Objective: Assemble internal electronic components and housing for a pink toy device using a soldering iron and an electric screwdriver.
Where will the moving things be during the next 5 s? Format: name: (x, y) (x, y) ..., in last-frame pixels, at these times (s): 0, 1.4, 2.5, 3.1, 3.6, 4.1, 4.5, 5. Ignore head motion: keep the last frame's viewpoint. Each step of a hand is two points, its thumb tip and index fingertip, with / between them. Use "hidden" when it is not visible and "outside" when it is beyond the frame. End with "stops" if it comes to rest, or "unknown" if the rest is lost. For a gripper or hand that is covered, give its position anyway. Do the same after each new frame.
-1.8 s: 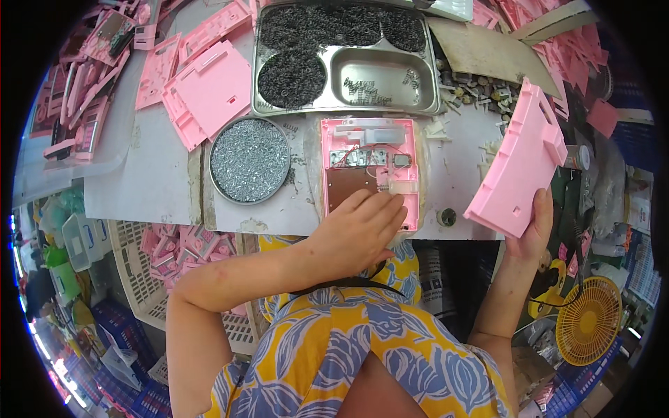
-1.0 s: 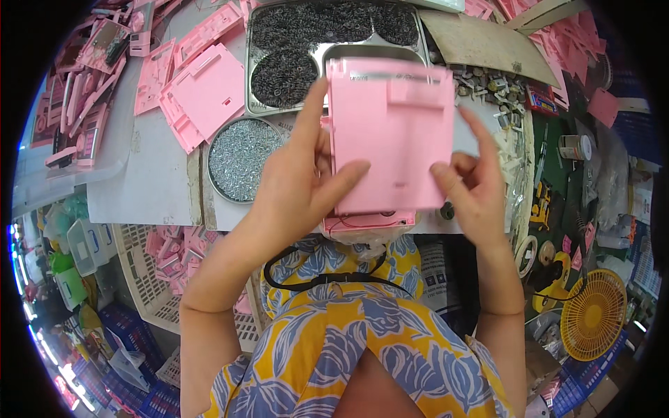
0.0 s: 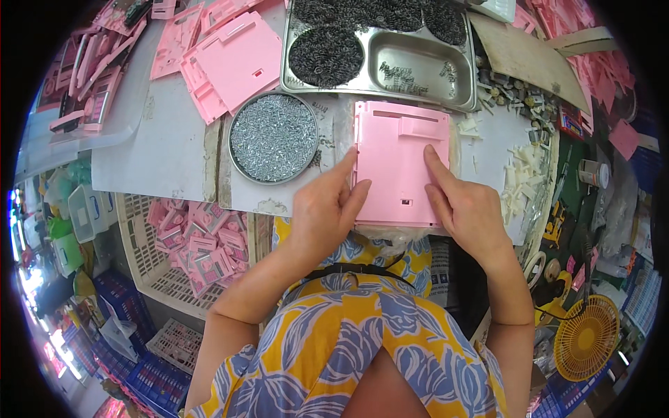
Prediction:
gray electric screwdriver: hidden (582, 244) (549, 281) (574, 292) (572, 286) (594, 289) (592, 288) (597, 248)
left hand: (366, 186)/(355, 151) (390, 201)/(395, 193) (294, 125)/(287, 125) (419, 235)/(426, 226) (423, 238)/(429, 231) (434, 226)/(442, 216) (429, 239)/(434, 228) (416, 216)/(428, 206)
right hand: (429, 189)/(428, 149) (527, 271)/(536, 184) (497, 278)/(505, 241) (529, 313)/(541, 273) (536, 322)/(544, 273) (574, 330)/(594, 279) (567, 337)/(589, 282) (581, 263)/(587, 205)

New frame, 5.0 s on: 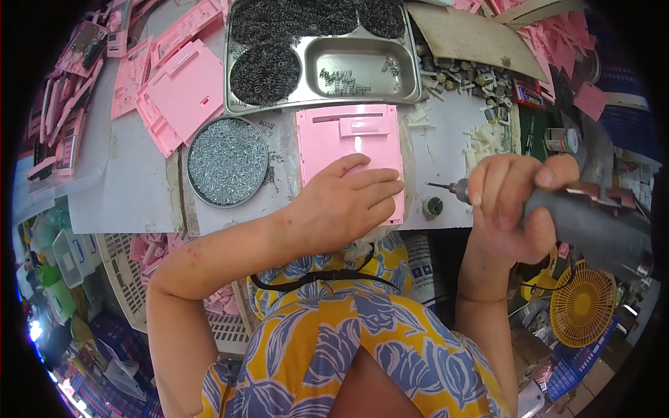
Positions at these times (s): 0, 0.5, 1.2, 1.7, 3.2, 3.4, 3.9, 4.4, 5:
gray electric screwdriver: (565, 219) (526, 180) (546, 211) (505, 107) (419, 79) (446, 44) (442, 127) (454, 132) (432, 130)
left hand: (376, 217)/(386, 205) (379, 208)/(378, 198) (385, 195)/(391, 179) (242, 163)/(237, 160) (246, 151)/(234, 154) (244, 148)/(234, 156) (294, 176)/(290, 167) (302, 180)/(295, 174) (253, 164)/(251, 159)
right hand: (547, 239)/(547, 176) (446, 164)/(456, 143) (496, 245)/(501, 187) (418, 83)/(436, 81) (278, 96)/(304, 81) (290, 70)/(302, 47) (258, 183)/(286, 112) (296, 176)/(308, 112) (295, 163)/(314, 126)

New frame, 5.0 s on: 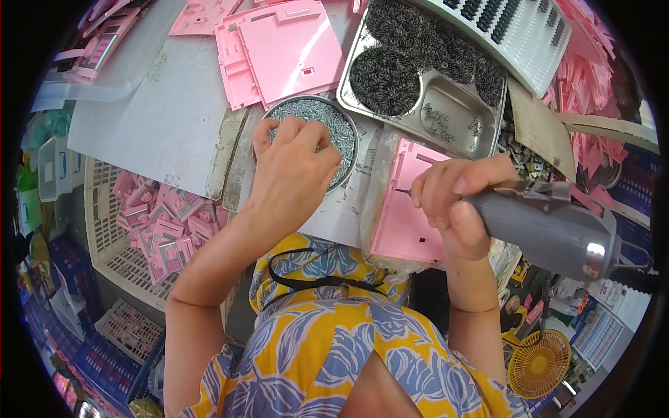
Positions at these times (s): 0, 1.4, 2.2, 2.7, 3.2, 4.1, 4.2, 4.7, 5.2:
pink plastic back cover: (411, 204) (423, 198) (198, 278) hidden hidden hidden hidden hidden hidden
pink toy housing with white mechanism: hidden hidden (199, 283) outside hidden hidden hidden hidden hidden
gray electric screwdriver: (528, 225) (479, 320) (579, 324) (580, 233) (578, 168) stops
pink toy housing with black mechanism: hidden hidden hidden hidden (332, 2) (414, 212) (417, 217) (427, 207) (427, 207)
left hand: (331, 162)/(332, 156) (362, 227)/(387, 220) (206, 250)/(199, 208) outside outside/(239, 3) (345, 253)/(355, 232) (342, 246)/(355, 224) (394, 282)/(411, 267) (399, 273)/(421, 251)
right hand: (449, 213)/(469, 188) (398, 306)/(415, 293) (562, 359)/(580, 336) (556, 249)/(575, 181) (501, 158)/(470, 150) (441, 217)/(452, 231) (445, 218)/(455, 233) (436, 268)/(448, 258) (429, 272)/(438, 262)

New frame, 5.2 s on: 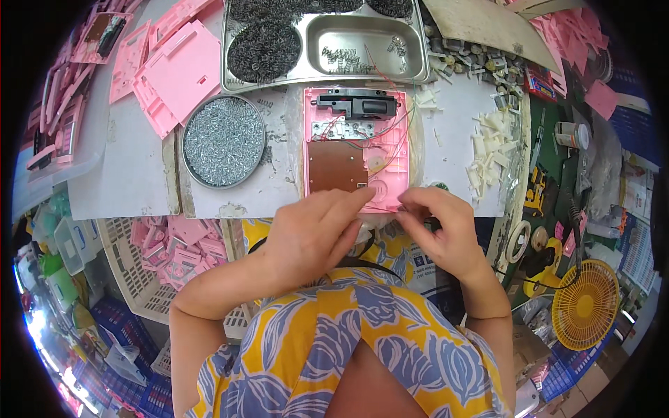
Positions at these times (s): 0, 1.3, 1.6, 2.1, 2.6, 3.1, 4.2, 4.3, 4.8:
left hand: (356, 232)/(371, 201) (364, 224)/(381, 208) (372, 221)/(376, 212) (380, 210)/(380, 194) (400, 164)/(389, 155) (361, 260)/(381, 245) (319, 225)/(321, 211) (321, 224)/(325, 210) (324, 229)/(324, 216)
right hand: (397, 223)/(401, 208) (397, 144)/(414, 145) (401, 131)/(419, 129) (420, 135)/(426, 143) (420, 105)/(423, 109) (385, 236)/(383, 207) (379, 177)/(378, 158) (439, 66)/(440, 54) unknown

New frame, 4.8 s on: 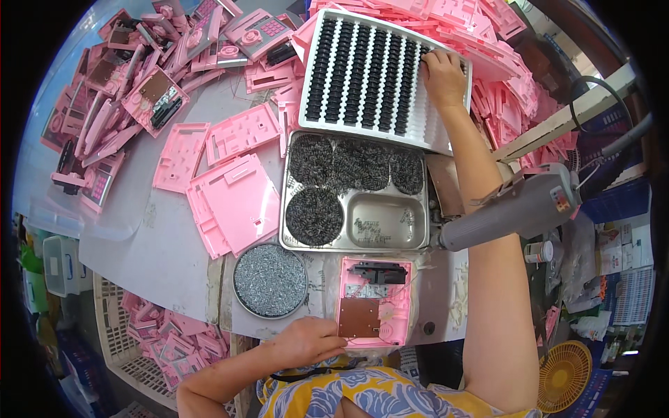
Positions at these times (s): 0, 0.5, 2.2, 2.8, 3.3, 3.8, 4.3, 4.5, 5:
white plastic latch: hidden hidden hidden (408, 339) (453, 324) (446, 311) (399, 311) stops
small metal coil spring: hidden hidden hidden (386, 332) (439, 317) (432, 307) (386, 311) stops
left hand: (341, 353)/(342, 344) (337, 348)/(340, 340) (382, 211)/(383, 201) (373, 321)/(375, 314) (384, 323)/(382, 316) (382, 315)/(377, 313) (367, 337)/(374, 330) (376, 342)/(384, 319) (376, 350)/(397, 322)
right hand: (422, 61)/(424, 57) (488, 224)/(490, 213) (460, 283)/(465, 275) (405, 344)/(411, 332) (446, 335)/(447, 318) (446, 319)/(451, 304) (410, 318)/(410, 306) (407, 316)/(408, 304) (404, 319)/(403, 304)

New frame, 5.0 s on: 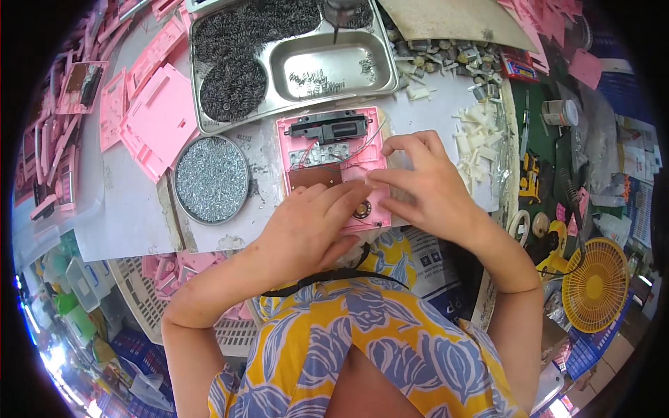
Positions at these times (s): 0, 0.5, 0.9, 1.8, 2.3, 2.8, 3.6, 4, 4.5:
small silver motor: hidden hidden (475, 90) (504, 155) (502, 156) (458, 195) (435, 202) (388, 218) (387, 223)
left hand: (352, 241)/(370, 196) outside/(431, 407) (163, 330)/(115, 274) (505, 100)/(486, 91) (476, 30)/(473, 26) (422, 80)/(427, 74) (367, 238)/(376, 215) (369, 237)/(365, 210) (366, 232)/(363, 225)
right hand: (388, 192)/(382, 170) (467, 62)/(475, 45) (456, 85)/(464, 71) (519, 160)/(509, 160) (516, 164)/(510, 164) (460, 209)/(460, 186) (430, 220)/(432, 188) (391, 238)/(385, 197) (380, 240)/(387, 202)

